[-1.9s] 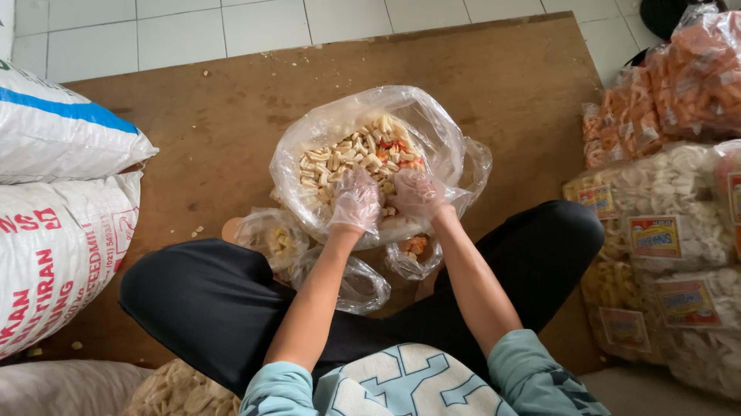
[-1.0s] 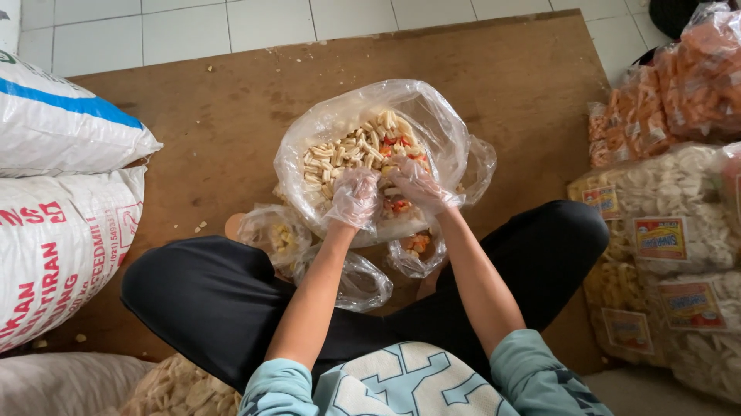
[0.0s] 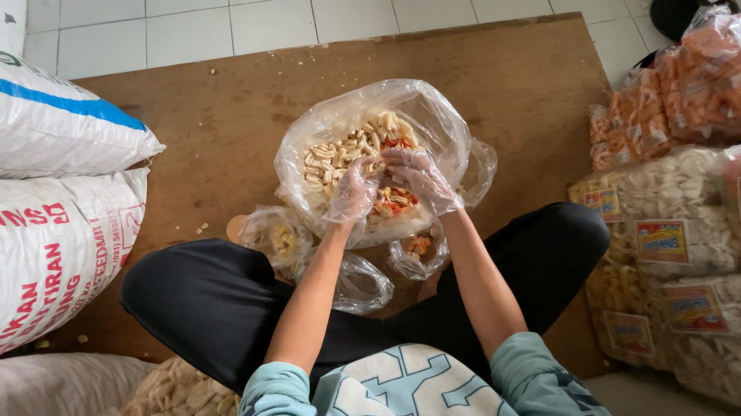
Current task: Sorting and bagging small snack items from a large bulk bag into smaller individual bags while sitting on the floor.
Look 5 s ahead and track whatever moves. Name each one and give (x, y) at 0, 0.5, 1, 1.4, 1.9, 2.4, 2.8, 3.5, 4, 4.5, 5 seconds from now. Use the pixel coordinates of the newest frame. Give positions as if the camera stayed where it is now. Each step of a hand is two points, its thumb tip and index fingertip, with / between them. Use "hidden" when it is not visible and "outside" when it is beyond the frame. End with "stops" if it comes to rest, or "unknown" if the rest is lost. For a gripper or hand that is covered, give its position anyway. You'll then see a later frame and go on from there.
orange snack pieces: (386, 171) (383, 168) (386, 165) (385, 163) (388, 165) (379, 163) (380, 164) (392, 161) (395, 161) (433, 177) (447, 215)
left hand: (385, 177)/(380, 166) (385, 170)/(379, 168) (381, 171)/(383, 157) (396, 172)/(383, 171) (394, 174)/(381, 165) (377, 175)/(373, 167) (381, 168)/(377, 163) (392, 172)/(388, 169) (385, 170)/(381, 168) (434, 189)/(435, 192) (444, 221)/(442, 229)
right hand: (392, 169)/(382, 154) (393, 170)/(380, 159) (390, 168)/(381, 153) (394, 165)/(380, 155) (389, 175)/(375, 158) (386, 163)/(378, 154) (378, 180)/(377, 154) (400, 164)/(397, 150) (403, 164)/(403, 152) (435, 187)/(435, 180) (449, 215)/(455, 214)

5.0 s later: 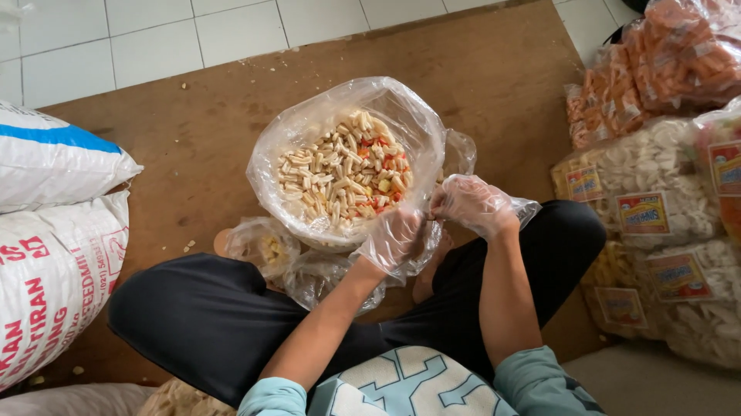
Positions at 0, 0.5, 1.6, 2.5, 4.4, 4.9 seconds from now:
left hand: (425, 221)/(423, 229) (423, 227)/(418, 236) (342, 180)/(344, 180) (357, 186)/(353, 172) (336, 194)/(335, 192) (331, 212)/(327, 221)
right hand: (427, 216)/(434, 214) (428, 219)/(435, 221) (357, 202)/(356, 183) (370, 172)/(372, 167) (374, 178)/(366, 174) (342, 226)/(360, 211)

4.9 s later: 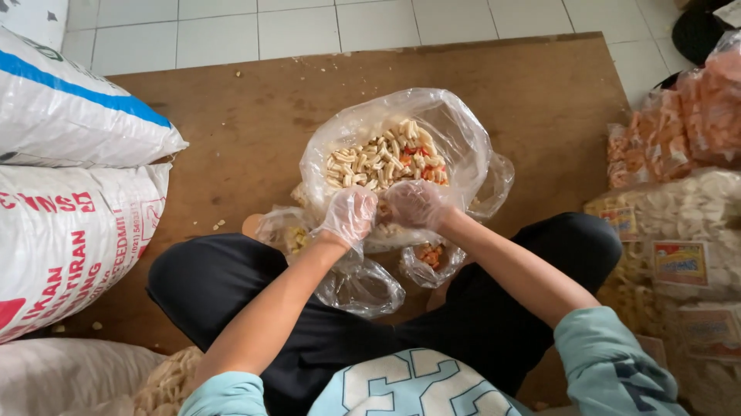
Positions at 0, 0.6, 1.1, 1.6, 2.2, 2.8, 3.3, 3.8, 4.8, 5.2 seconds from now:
handful of beige snack sticks: hidden (377, 174) (380, 176) (387, 178) (421, 166) hidden hidden hidden hidden hidden
left hand: (372, 204)/(366, 212) (377, 184)/(372, 182) (393, 180)/(387, 172) (395, 184)/(388, 176) (437, 173)/(424, 168) (526, 145)/(522, 148) (534, 134)/(528, 136) (405, 156)/(399, 155) (371, 198)/(364, 203) (371, 183)/(373, 179)
right hand: (381, 220)/(399, 207) (383, 181)/(379, 169) (368, 180)/(369, 170) (382, 188)/(384, 179) (414, 175)/(411, 158) (531, 146)/(538, 140) (552, 131)/(548, 126) (475, 144)/(472, 149) (378, 185)/(387, 175) (383, 176)/(387, 166)

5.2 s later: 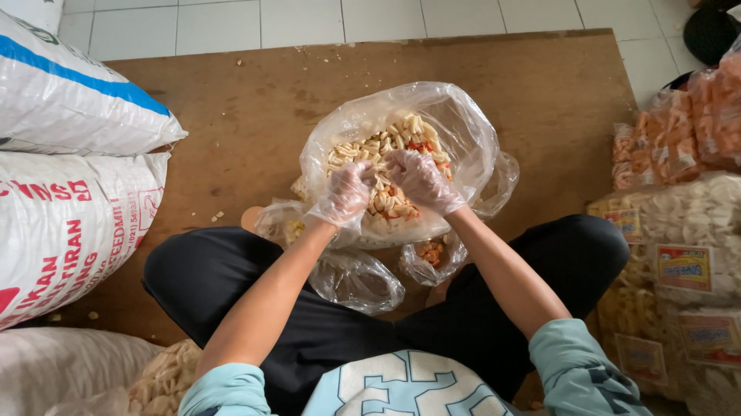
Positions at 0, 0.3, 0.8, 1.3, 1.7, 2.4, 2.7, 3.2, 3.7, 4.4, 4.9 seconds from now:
handful of beige snack sticks: (380, 169) (371, 169) (373, 166) (378, 166) (379, 167) (383, 164) (386, 164) (391, 163) (394, 163) hidden hidden
left hand: (375, 175)/(377, 171) (376, 171)/(376, 168) (389, 171)/(380, 163) (392, 176)/(382, 165) (387, 173)/(380, 165) (394, 174)/(385, 165) (397, 175)/(388, 168) (370, 167)/(386, 166) (398, 175)/(394, 165) (485, 156)/(482, 147) (545, 129)/(542, 134)
right hand: (388, 167)/(391, 158) (377, 177)/(373, 156) (378, 169)/(373, 152) (369, 178)/(377, 157) (378, 172)/(385, 161) (377, 169)/(380, 151) (380, 170)/(382, 149) (387, 166)/(392, 144) (391, 170)/(396, 151) (506, 141)/(504, 128) (548, 132)/(551, 125)

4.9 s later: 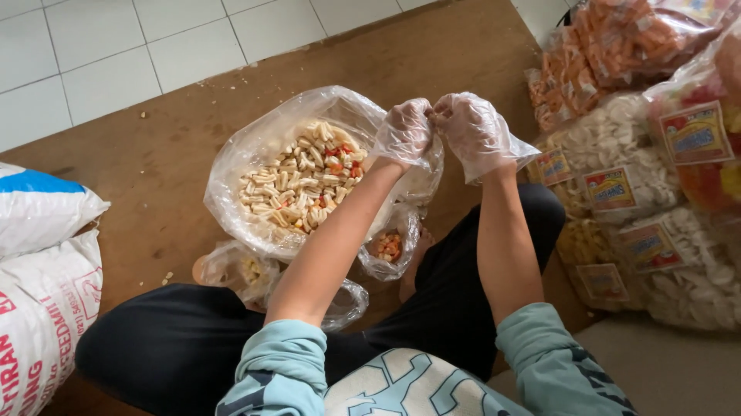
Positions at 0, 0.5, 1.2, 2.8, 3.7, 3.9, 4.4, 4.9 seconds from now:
left hand: (434, 118)/(433, 122) (433, 125)/(434, 122) (322, 170)/(316, 170) (283, 199)/(279, 195) (304, 210)/(290, 188) (315, 214)/(298, 196) (302, 206)/(296, 195) (294, 204)/(267, 192)
right hand: (433, 122)/(434, 114) (442, 124)/(441, 108) (345, 182)/(342, 172) (303, 191)/(296, 189) (315, 179)/(292, 179) (306, 169)/(282, 181) (291, 187)/(288, 194) (282, 194)/(294, 188)

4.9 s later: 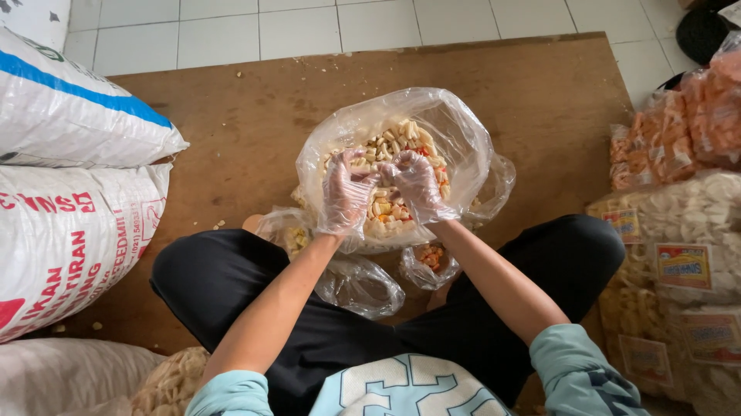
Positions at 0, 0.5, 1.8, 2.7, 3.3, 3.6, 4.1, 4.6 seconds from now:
handful of beige snack sticks: (379, 171) (377, 168) (444, 154) hidden hidden hidden hidden hidden
left hand: (387, 177)/(370, 158) (377, 175)/(372, 164) (461, 163)/(450, 154) (530, 136)/(530, 134) (388, 166)/(383, 159) (369, 191)/(365, 190) (368, 198)/(365, 205) (361, 188)/(360, 181)
right hand: (381, 164)/(392, 162) (372, 180)/(377, 160) (435, 165)/(440, 153) (554, 131)/(548, 132) (455, 157)/(452, 152) (384, 190)/(381, 169) (373, 180)/(378, 182) (381, 183)/(379, 170)

